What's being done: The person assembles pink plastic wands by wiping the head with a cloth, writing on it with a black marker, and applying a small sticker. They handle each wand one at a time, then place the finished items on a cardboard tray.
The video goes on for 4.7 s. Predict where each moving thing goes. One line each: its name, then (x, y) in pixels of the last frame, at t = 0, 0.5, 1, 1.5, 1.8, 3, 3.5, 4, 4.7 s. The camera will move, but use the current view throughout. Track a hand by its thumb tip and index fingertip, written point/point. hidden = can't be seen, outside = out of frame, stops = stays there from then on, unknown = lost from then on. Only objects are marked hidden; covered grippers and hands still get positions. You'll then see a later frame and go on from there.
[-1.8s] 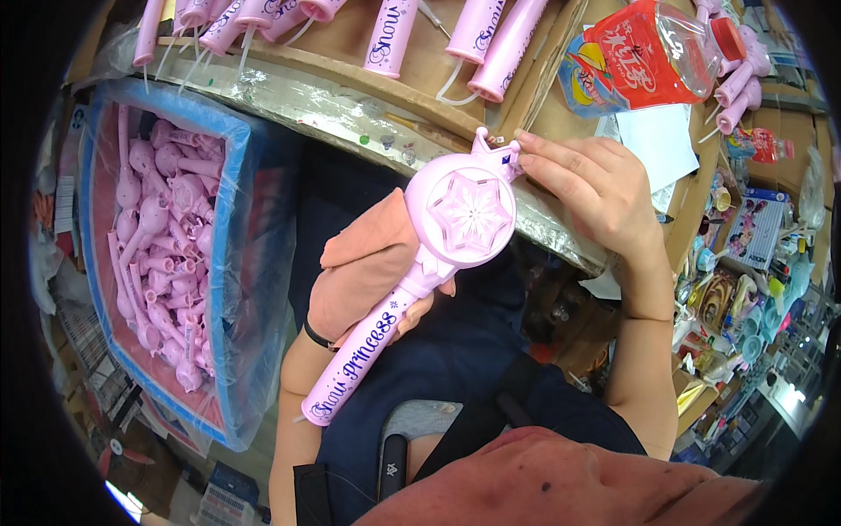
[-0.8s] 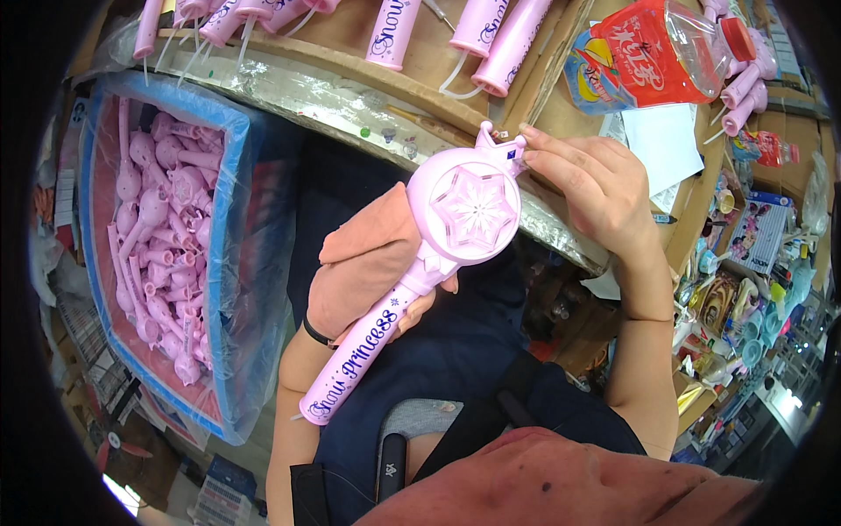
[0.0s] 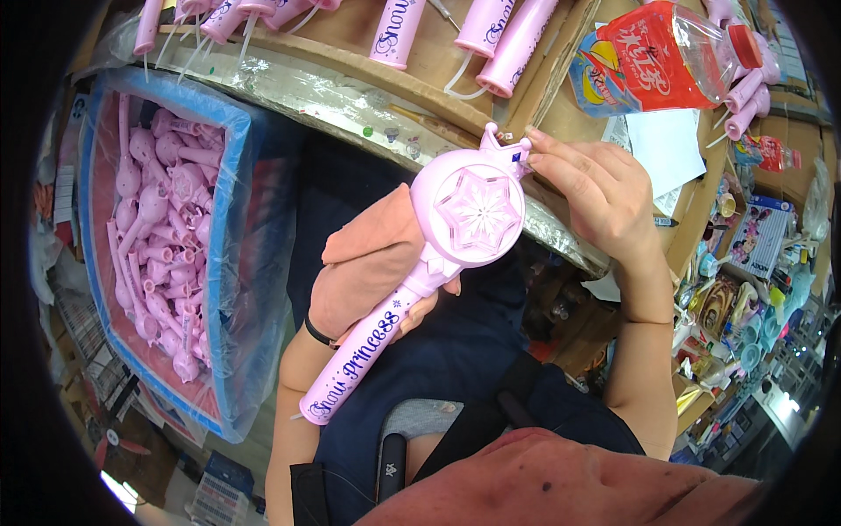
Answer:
pink plastic wand: (423, 275) (424, 275) (425, 276) (426, 278) (427, 277) (422, 277) (231, 229) (250, 236) (280, 197)
salmon-colored cloth: (367, 256) (370, 256) (371, 256) (375, 261) (378, 264) (362, 297) (165, 329) (188, 362) (215, 345)
left hand: (429, 220)/(455, 218) (433, 221)/(456, 227) (432, 220)/(456, 219) (438, 223)/(459, 215) (439, 229)/(461, 227) (431, 227)/(462, 254) (161, 220)/(208, 176) (179, 245)/(222, 209) (266, 219)/(266, 199)
right hand: (557, 180)/(541, 154) (559, 182)/(542, 155) (560, 182)/(543, 155) (561, 181)/(545, 157) (559, 179)/(550, 159) (567, 178)/(552, 160) (520, 179)/(503, 170) (384, 326)/(353, 289) (378, 296)/(367, 271)

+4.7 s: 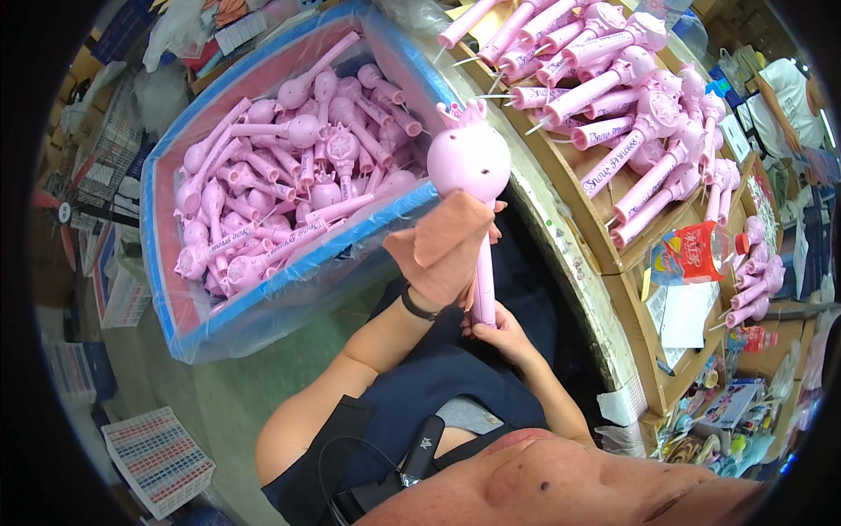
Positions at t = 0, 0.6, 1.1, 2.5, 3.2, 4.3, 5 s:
pink plastic wand: (477, 217) (502, 241) (500, 246) (645, 217) (515, 199) (580, 235) (666, 283)
salmon-colored cloth: (439, 246) (455, 257) (427, 225) (614, 148) stops
plastic bottle with red label: (692, 252) (692, 252) (692, 252) (692, 252) (696, 252) (651, 507) (660, 499)
left hand: (488, 218)/(487, 209) (464, 201)/(518, 235) (465, 199)/(458, 175) (629, 264)/(635, 226) (507, 238)/(519, 212) (562, 258)/(567, 243) (662, 300)/(688, 297)
right hand: (473, 329)/(465, 311) (469, 329)/(475, 313) (512, 317)/(524, 299) (596, 294)/(611, 284) (677, 289)/(695, 289) (661, 489)/(635, 523) (650, 367)/(656, 368)

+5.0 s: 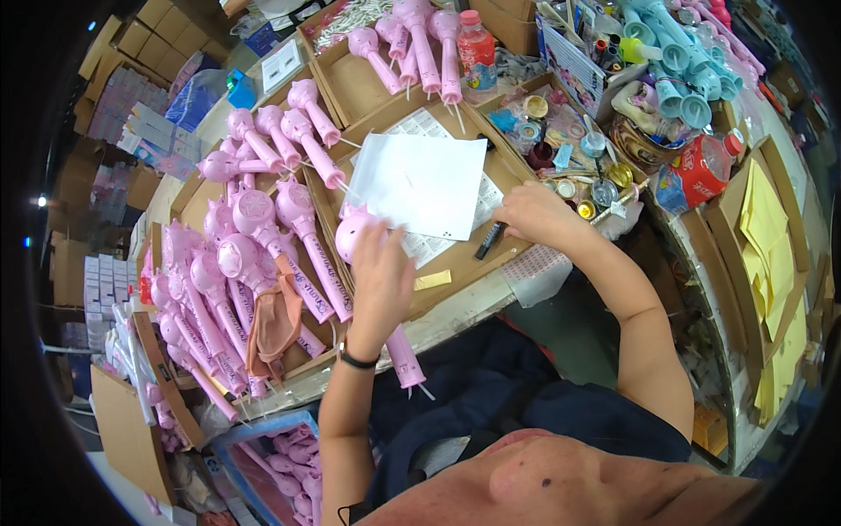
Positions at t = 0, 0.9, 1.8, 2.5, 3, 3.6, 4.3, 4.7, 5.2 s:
pink plastic wand: (392, 329) (392, 329) (392, 329) (392, 329) (392, 329) (382, 304) stops
black marker: (490, 238) (496, 243) (435, 276) (441, 297) (465, 231) (476, 232) (491, 234) stops
black marker cap: (486, 141) hidden (390, 302) (432, 326) hidden hidden hidden hidden hidden
white sticker backing sheet: (418, 184) (418, 184) (418, 184) (418, 184) (418, 184) (402, 195) (438, 420) (350, 411) (343, 461)
left hand: (406, 262)/(398, 228) (470, 151)/(467, 153) (415, 302)/(406, 279) (449, 348)/(438, 332) (410, 344)/(389, 318) (407, 360)/(399, 332) (436, 415)/(401, 359) (395, 423)/(374, 394) (367, 424)/(358, 391)
right hand: (504, 228)/(506, 221) (511, 240)/(506, 228) (448, 263)/(448, 245) (440, 296)/(437, 290) (475, 206)/(457, 197) (392, 141)/(380, 141) (461, 333)/(443, 353) (428, 349)/(411, 355) (398, 429)/(350, 441)

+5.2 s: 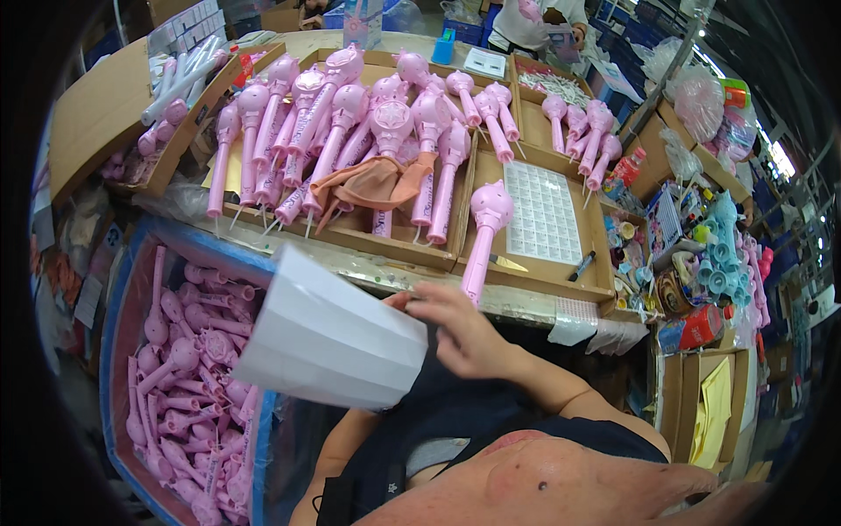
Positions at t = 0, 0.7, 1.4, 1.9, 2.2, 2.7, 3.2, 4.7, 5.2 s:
white sticker backing sheet: (335, 334) (371, 306) (361, 332) (364, 326) (363, 324) (328, 320) (329, 334) (336, 330) (342, 323)
left hand: (385, 323)/(398, 292) (320, 352)/(310, 324) (317, 353)/(322, 356) (338, 350)/(336, 357) (341, 349)/(337, 355) (382, 330)/(371, 332) (375, 348)/(369, 336) (380, 354)/(371, 341) (390, 349)/(381, 345)
right hand: (434, 340)/(412, 305) (429, 287)/(422, 259) (692, 357)/(669, 366) (676, 334)/(643, 346) (661, 346)/(621, 351) (525, 276)/(509, 294) (555, 234)/(533, 241) (450, 331)/(448, 313) (452, 397)/(444, 394)

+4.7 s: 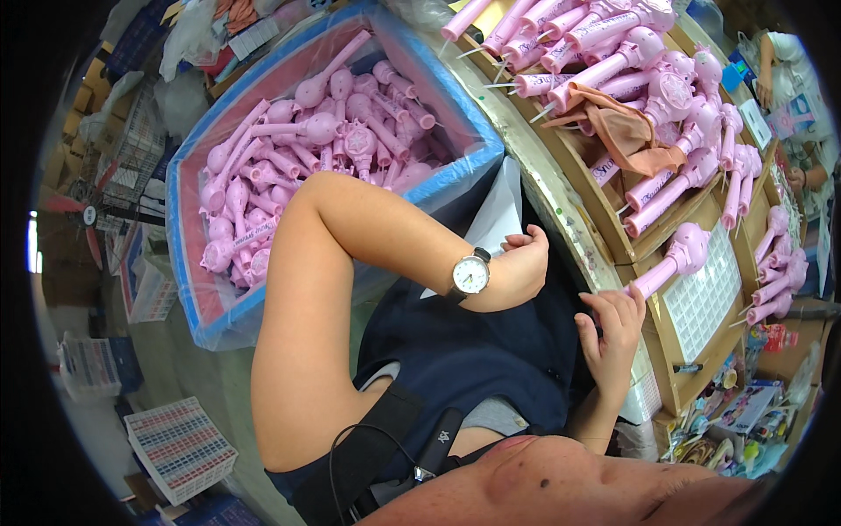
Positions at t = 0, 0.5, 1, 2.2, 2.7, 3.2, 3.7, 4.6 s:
white sticker backing sheet: (491, 221) (498, 220) (469, 232) (520, 272) (515, 269) (543, 266) (522, 273) (589, 312)
left hand: (501, 271)/(505, 254) (513, 276)/(509, 265) (366, 185)/(384, 179) (467, 243)/(476, 227) (460, 216)/(464, 202) (540, 291)/(544, 274) (476, 275)/(467, 259) (586, 283)/(585, 282)
right hand: (576, 314)/(590, 299) (521, 365)/(517, 357) (533, 285)/(543, 254) (582, 294)/(588, 272) (573, 301)/(574, 292) (565, 297)/(569, 290) (570, 304)/(573, 297) (608, 297)/(621, 284)

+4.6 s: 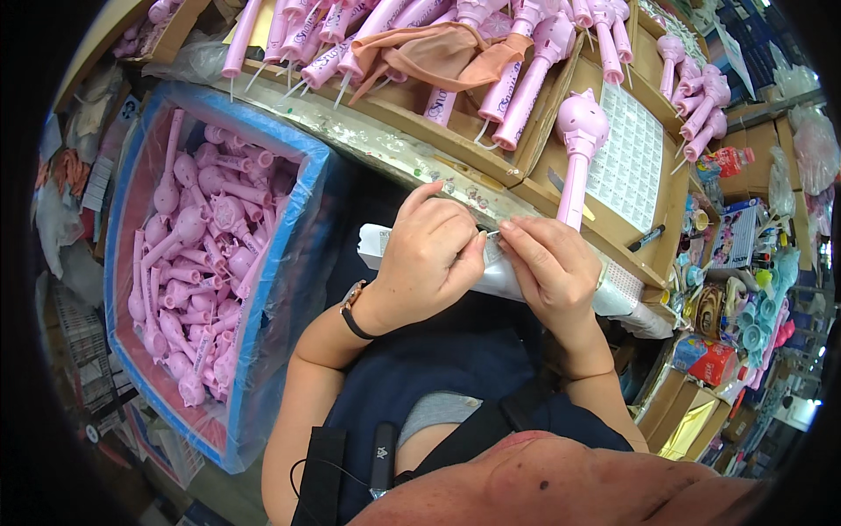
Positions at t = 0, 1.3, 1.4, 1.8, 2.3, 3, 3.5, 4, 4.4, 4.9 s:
white sticker backing sheet: (491, 270) (486, 287) (486, 288) (478, 283) (476, 290) (478, 283) (457, 287) (455, 280) (464, 262) (448, 271)
small white sticker: hidden hidden hidden (491, 241) (491, 226) (517, 176) (538, 178) (561, 180) (579, 183) hidden
small white sticker: hidden hidden hidden hidden hidden hidden (460, 211) (470, 213) (504, 161) (485, 206)
left hand: (472, 241)/(469, 242) (477, 256)/(477, 254) (474, 253)/(476, 251) (468, 248)/(487, 223) (465, 246)/(480, 218) (468, 256)/(473, 243) (451, 235)/(451, 241) (441, 233)/(447, 216) (449, 232)/(455, 222) (450, 229)/(448, 225)
right hand: (506, 241)/(509, 225) (509, 254)/(505, 241) (507, 251)/(504, 238) (519, 240)/(511, 228) (517, 254)/(501, 239) (501, 244)/(521, 186) (482, 252)/(470, 225) (492, 244)/(479, 224) (505, 241)/(563, 187) (471, 232)/(478, 219)

